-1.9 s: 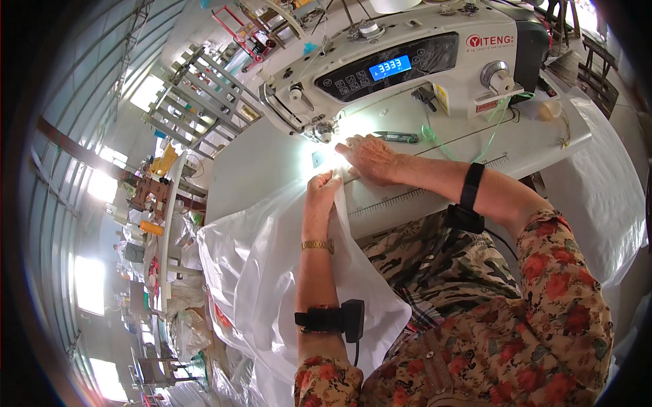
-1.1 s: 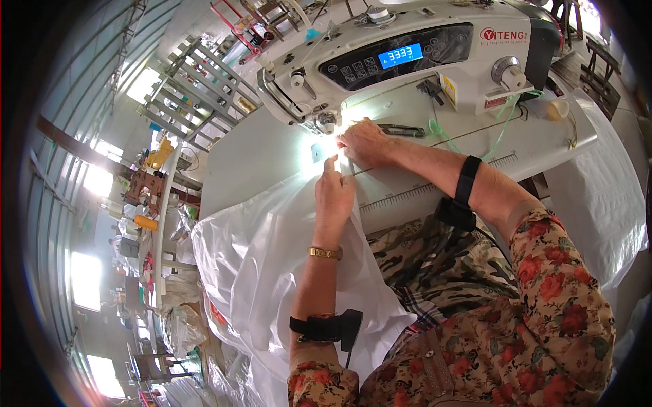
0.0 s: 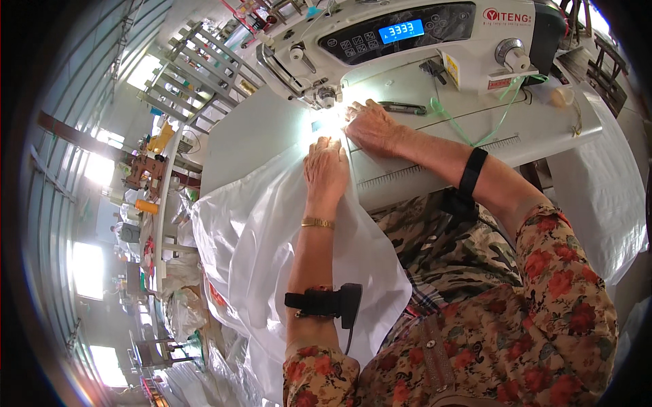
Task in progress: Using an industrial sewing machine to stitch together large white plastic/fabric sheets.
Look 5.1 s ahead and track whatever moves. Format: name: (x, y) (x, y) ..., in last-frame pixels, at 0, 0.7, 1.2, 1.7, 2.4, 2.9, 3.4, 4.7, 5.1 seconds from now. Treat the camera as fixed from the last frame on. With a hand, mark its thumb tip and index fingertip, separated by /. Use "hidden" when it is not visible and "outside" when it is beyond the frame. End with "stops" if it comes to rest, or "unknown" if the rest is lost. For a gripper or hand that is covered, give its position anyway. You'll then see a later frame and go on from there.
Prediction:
large white plastic sheet: (270, 254) (275, 250) (289, 261) (289, 261) (289, 261) (296, 284) (296, 279) (292, 281) (296, 269)
right hand: (355, 131)/(360, 132) (355, 145)/(353, 138) unknown

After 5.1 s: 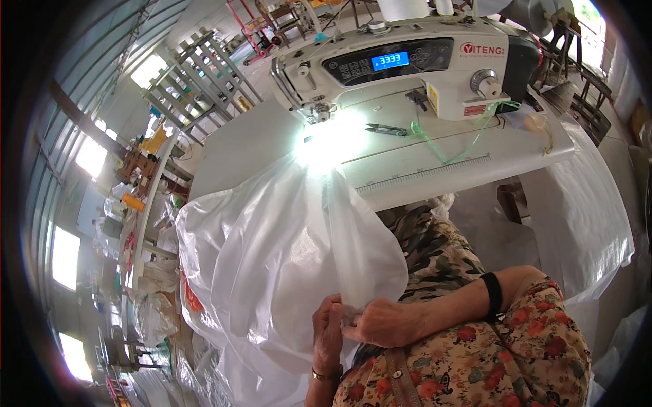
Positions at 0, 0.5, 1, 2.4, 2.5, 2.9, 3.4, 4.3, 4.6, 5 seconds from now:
large white plastic sheet: (275, 270) (268, 271) (272, 271) (255, 264) (250, 269) (254, 283) (255, 283) (250, 281) (253, 278) (255, 272)
left hand: (345, 305)/(351, 302) (316, 295)/(317, 298) (350, 295)/(349, 298) (350, 303)/(347, 304) (352, 305)/(349, 305) (360, 303)/(354, 303) (369, 298)/(362, 298) (386, 295)/(378, 292) (385, 294)/(379, 292) (364, 272)/(357, 270)
right hand: (364, 335)/(361, 330) (331, 279)/(326, 264) (396, 261)/(401, 251) (318, 258)/(318, 255) (329, 252)/(328, 248) (334, 163)/(343, 165) (343, 144)/(350, 138) (347, 157)/(352, 153) (351, 160)/(354, 160) (343, 150)/(347, 149)

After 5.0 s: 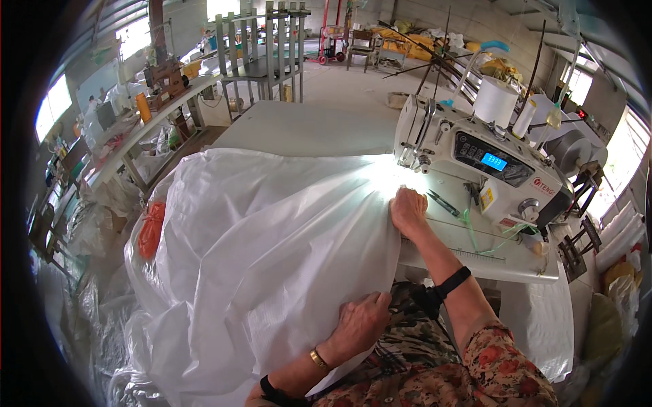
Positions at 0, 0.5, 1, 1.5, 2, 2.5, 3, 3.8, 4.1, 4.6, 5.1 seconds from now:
large white plastic sheet: (265, 265) (272, 255) (272, 248) (267, 269) (265, 271) (273, 269) (276, 279) (278, 274) (280, 274) (291, 283) (300, 278)
left hand: (384, 311)/(382, 308) (389, 306)/(386, 305) (388, 279)/(386, 279) (309, 354)/(289, 338) (219, 326)/(219, 326) (168, 357)/(162, 337) (137, 311)/(138, 309) (293, 344)/(297, 334) (267, 325)/(271, 322) (327, 362)/(326, 361) (331, 359)/(329, 360)
right hand: (397, 198)/(398, 199) (389, 210)/(389, 212) (393, 202)/(398, 191) (377, 333)/(363, 318) (380, 347)/(376, 339) (319, 320)/(311, 320) (327, 374)/(315, 371) (357, 343)/(361, 336) (352, 303)/(349, 302) (340, 389)/(341, 380) (349, 402)/(339, 394)

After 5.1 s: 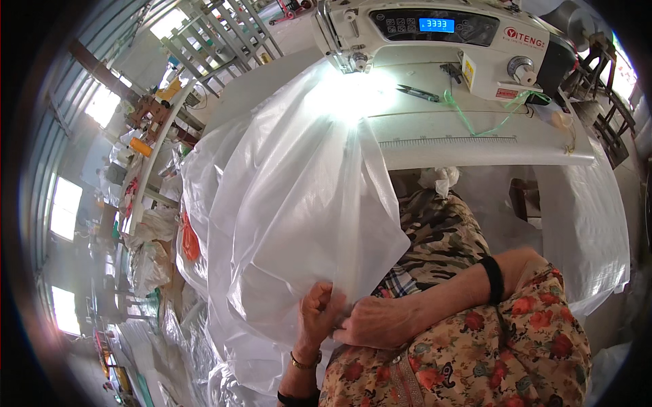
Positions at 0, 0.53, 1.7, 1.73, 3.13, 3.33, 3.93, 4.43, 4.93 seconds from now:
large white plastic sheet: (283, 219) (274, 231) (260, 196) (260, 193) (262, 225) (264, 220) (262, 205) (265, 193) (264, 195)
left hand: (336, 292)/(337, 293) (310, 285)/(314, 288) (289, 286)/(287, 283) (300, 292)/(299, 289) (392, 300)/(391, 295) (397, 296)/(395, 291) (383, 270)/(378, 264) (383, 254)/(378, 251) (376, 213)/(373, 209)
right hand: (360, 336)/(349, 329) (395, 287)/(386, 279) (311, 228)/(312, 220) (313, 228)/(314, 219) (371, 130)/(376, 126) (376, 130)/(378, 122) (368, 122)/(367, 120) (364, 126)/(364, 128) (364, 111)/(363, 98)

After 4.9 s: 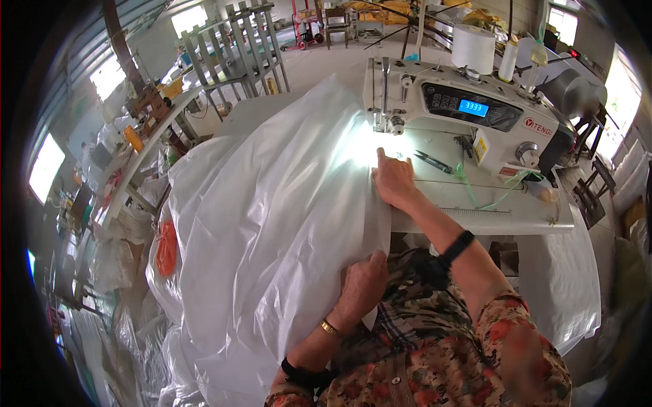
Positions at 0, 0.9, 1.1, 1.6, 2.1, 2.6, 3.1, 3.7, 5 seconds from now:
large white plastic sheet: (270, 234) (280, 237) (281, 241) (295, 235) (288, 243) (296, 239) (293, 239) (299, 249) (293, 257)
left hand: (382, 269)/(380, 265) (322, 346)/(327, 340) (341, 339)/(341, 324) (360, 313)/(351, 302) (356, 324)/(355, 323) (363, 327)/(358, 321) (344, 327)/(336, 318) (369, 336)/(352, 319) (320, 360)/(321, 353)
right hand: (381, 168)/(382, 156) (417, 316)/(421, 317) (418, 308)/(420, 307) (362, 337)/(351, 331) (374, 327)/(375, 330) (383, 319)/(381, 325) (381, 322)/(378, 323) (385, 335)/(383, 343) (378, 352)/(376, 349)

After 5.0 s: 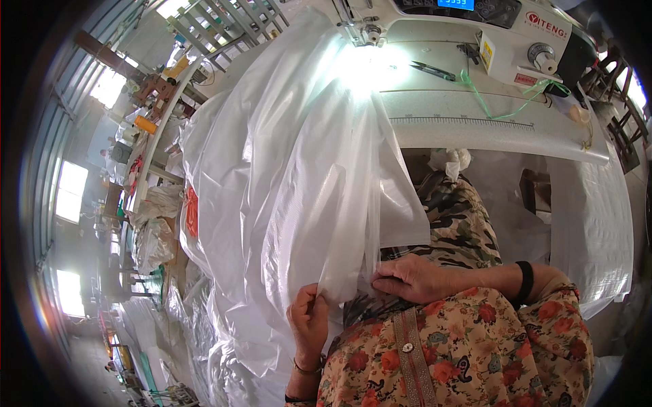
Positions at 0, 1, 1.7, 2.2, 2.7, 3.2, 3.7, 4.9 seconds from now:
large white plastic sheet: (283, 188) (280, 195) (272, 193) (257, 226) (257, 235) (249, 192) (263, 186) (270, 157)
left hand: (322, 296)/(323, 289) (352, 285)/(354, 291) (340, 285)/(335, 291) (355, 288)/(357, 275) (349, 271)/(361, 272) (322, 266)/(319, 265) (375, 289)/(373, 287) (399, 278)/(396, 277)
right hand: (376, 288)/(377, 285) (375, 314)/(371, 306) (397, 276)/(402, 269) (375, 287)/(361, 277) (376, 293)/(364, 287) (292, 188)/(290, 165) (361, 218)/(359, 216) (374, 133)/(376, 126)

